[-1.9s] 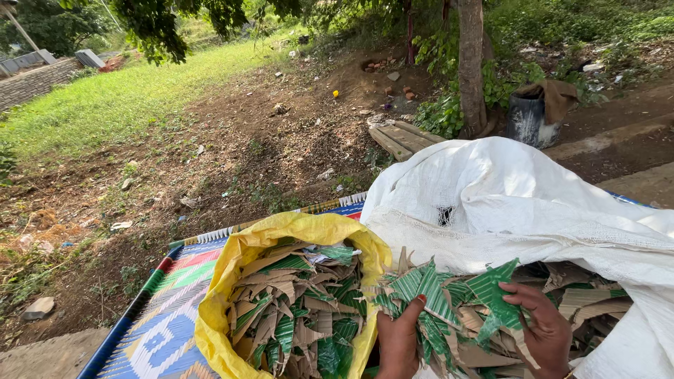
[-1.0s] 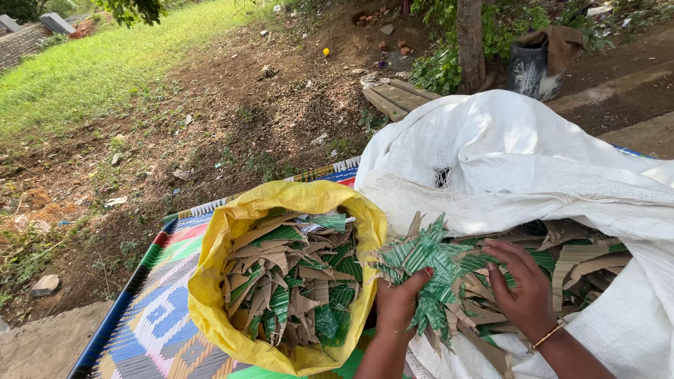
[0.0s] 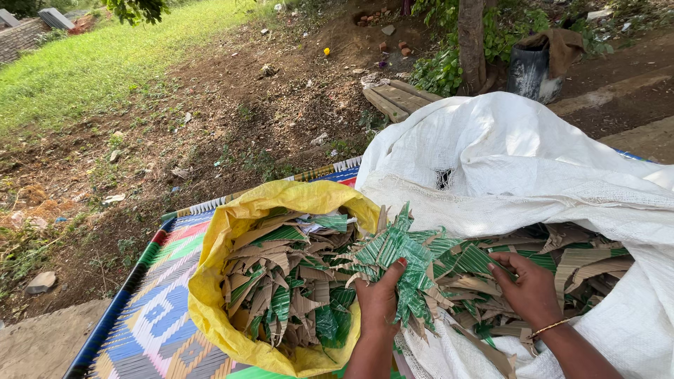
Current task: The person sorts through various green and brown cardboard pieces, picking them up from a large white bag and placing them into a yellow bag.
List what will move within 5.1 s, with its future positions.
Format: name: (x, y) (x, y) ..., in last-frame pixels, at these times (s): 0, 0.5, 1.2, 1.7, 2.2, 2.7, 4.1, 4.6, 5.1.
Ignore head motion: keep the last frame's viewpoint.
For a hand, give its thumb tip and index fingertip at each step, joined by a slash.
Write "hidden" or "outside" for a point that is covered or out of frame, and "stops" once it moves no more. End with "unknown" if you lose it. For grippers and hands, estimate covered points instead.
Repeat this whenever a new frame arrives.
bunch of green and brown cardboard scraps: (400, 263) (401, 263) (414, 268) (434, 277) (444, 279) (438, 275) (406, 266) (442, 284) (445, 282)
pointed green cardboard piece with brown edge: hidden hidden (497, 245) (475, 252) (455, 260) (438, 256) (405, 245) hidden hidden
large green striped cardboard triangle: hidden hidden hidden hidden hidden hidden (501, 246) (469, 244) (468, 247)
left hand: (401, 261)/(379, 256) (399, 262)/(380, 256) (416, 270)/(391, 258) (436, 277)/(411, 258) (455, 285)/(441, 267) (432, 276)/(405, 259) (403, 266)/(381, 256) (438, 280)/(424, 269) (426, 272)/(424, 266)
right hand: (491, 267)/(491, 253) (481, 308)/(469, 283) (513, 262)/(512, 241) (490, 271)/(492, 249) (470, 282)/(471, 268) (508, 258)/(502, 253) (518, 257)/(525, 250) (480, 294)/(478, 289) (464, 303)/(454, 289)

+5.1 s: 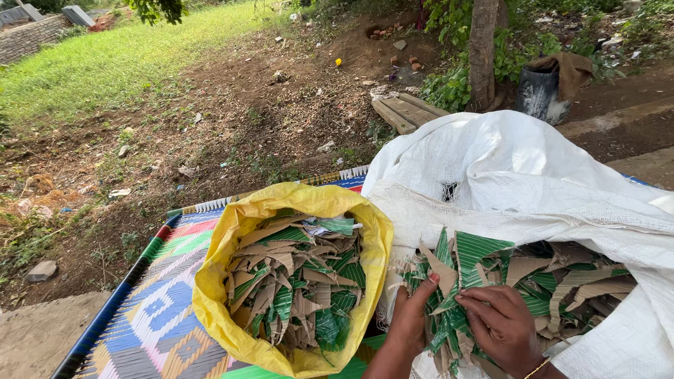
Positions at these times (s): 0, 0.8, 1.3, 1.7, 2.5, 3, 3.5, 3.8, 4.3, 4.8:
bunch of green and brown cardboard scraps: (451, 290) (450, 291) (449, 291) (443, 289) (430, 284) (455, 294) (452, 295) (433, 286) stops
large green striped cardboard triangle: (476, 256) (469, 260) (470, 257) (457, 251) (442, 241) (477, 254) (461, 253) (435, 238) (428, 233) (429, 235)
tapered green striped cardboard piece: hidden hidden hidden hidden (491, 297) (476, 285) (450, 283) (422, 271) stops
left hand: (433, 278)/(430, 273) (438, 290)/(418, 280) (440, 289)/(419, 284) (431, 285)/(411, 274) (421, 278)/(406, 264) (452, 295)/(442, 282) (457, 297)/(444, 281) (429, 284)/(405, 260) (424, 280)/(408, 264) (426, 280)/(403, 258)
right hand: (468, 311)/(460, 297) (466, 314)/(468, 307) (478, 291)/(491, 261) (491, 283)/(480, 271) (496, 289)/(493, 271) (488, 287)/(496, 274) (471, 297)/(465, 280) (530, 270)/(527, 257) (520, 310)/(500, 274) (520, 274)/(522, 265)

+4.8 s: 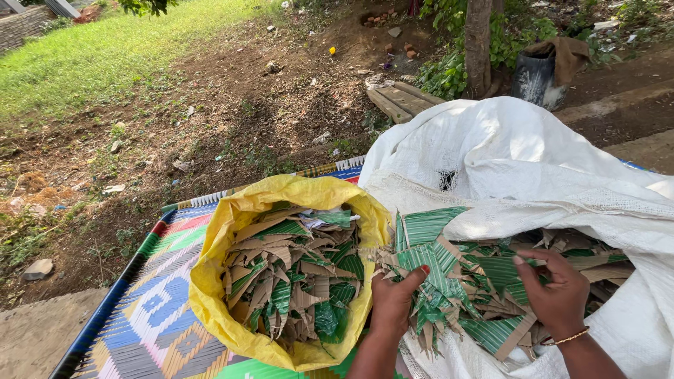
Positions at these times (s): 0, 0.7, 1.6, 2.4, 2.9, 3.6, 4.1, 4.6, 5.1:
bunch of green and brown cardboard scraps: (432, 272) (449, 283) (433, 272) (422, 267) (435, 273) (452, 279) (453, 279) (456, 280) (464, 278)
large green striped cardboard triangle: (428, 225) (452, 234) (435, 224) (419, 219) (434, 227) (456, 235) (460, 238) (464, 241) (469, 240)
small green striped cardboard triangle: (503, 270) (453, 266) (426, 256) (415, 251) (427, 258) hidden hidden hidden hidden
thin green cardboard piece with brown edge: hidden hidden hidden hidden (491, 251) (461, 262) (464, 262) (469, 270) (475, 266)
left hand: (426, 270)/(402, 249) (447, 283)/(436, 268) (431, 271)/(414, 253) (417, 264)/(405, 252) (430, 272)/(410, 254) (447, 282)/(432, 272) (447, 280)/(431, 274) (445, 284)/(441, 277) (454, 283)/(453, 278)
right hand: (520, 262)/(522, 253) (478, 284)/(484, 264) (518, 261)/(516, 251) (499, 266)/(500, 258) (517, 269)/(522, 268) (473, 295)/(464, 278) (463, 301)/(459, 283) (484, 277)/(488, 252) (480, 278)/(500, 284)

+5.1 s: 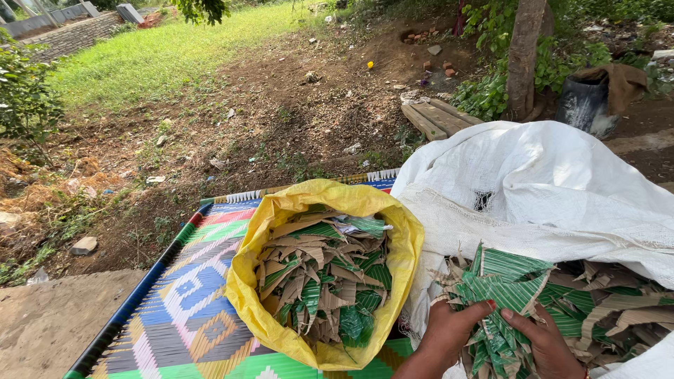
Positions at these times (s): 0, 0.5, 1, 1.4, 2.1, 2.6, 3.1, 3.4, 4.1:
bunch of green and brown cardboard scraps: (497, 303) (476, 279) (342, 247) (355, 252) (357, 257) (357, 260) (356, 274) stops
large green striped cardboard triangle: (508, 263) (481, 241) (330, 198) hidden hidden hidden hidden hidden hidden
thin green cardboard piece with brown edge: (510, 293) (486, 265) (344, 228) hidden hidden hidden hidden hidden hidden
left hand: (489, 305)/(487, 301) (474, 289)/(460, 265) (342, 249)/(333, 240) (354, 272)/(335, 241) (373, 271)/(386, 242) (393, 271)/(397, 237) (343, 312)/(339, 308) outside outside/(276, 367)
right hand: (513, 307)/(534, 316) (494, 287)/(497, 262) (399, 231)/(404, 218) (407, 276)/(407, 255) (404, 303)/(407, 247) (407, 311)/(408, 256) (401, 311)/(407, 255) (398, 320)/(406, 260) (399, 319)/(404, 258)

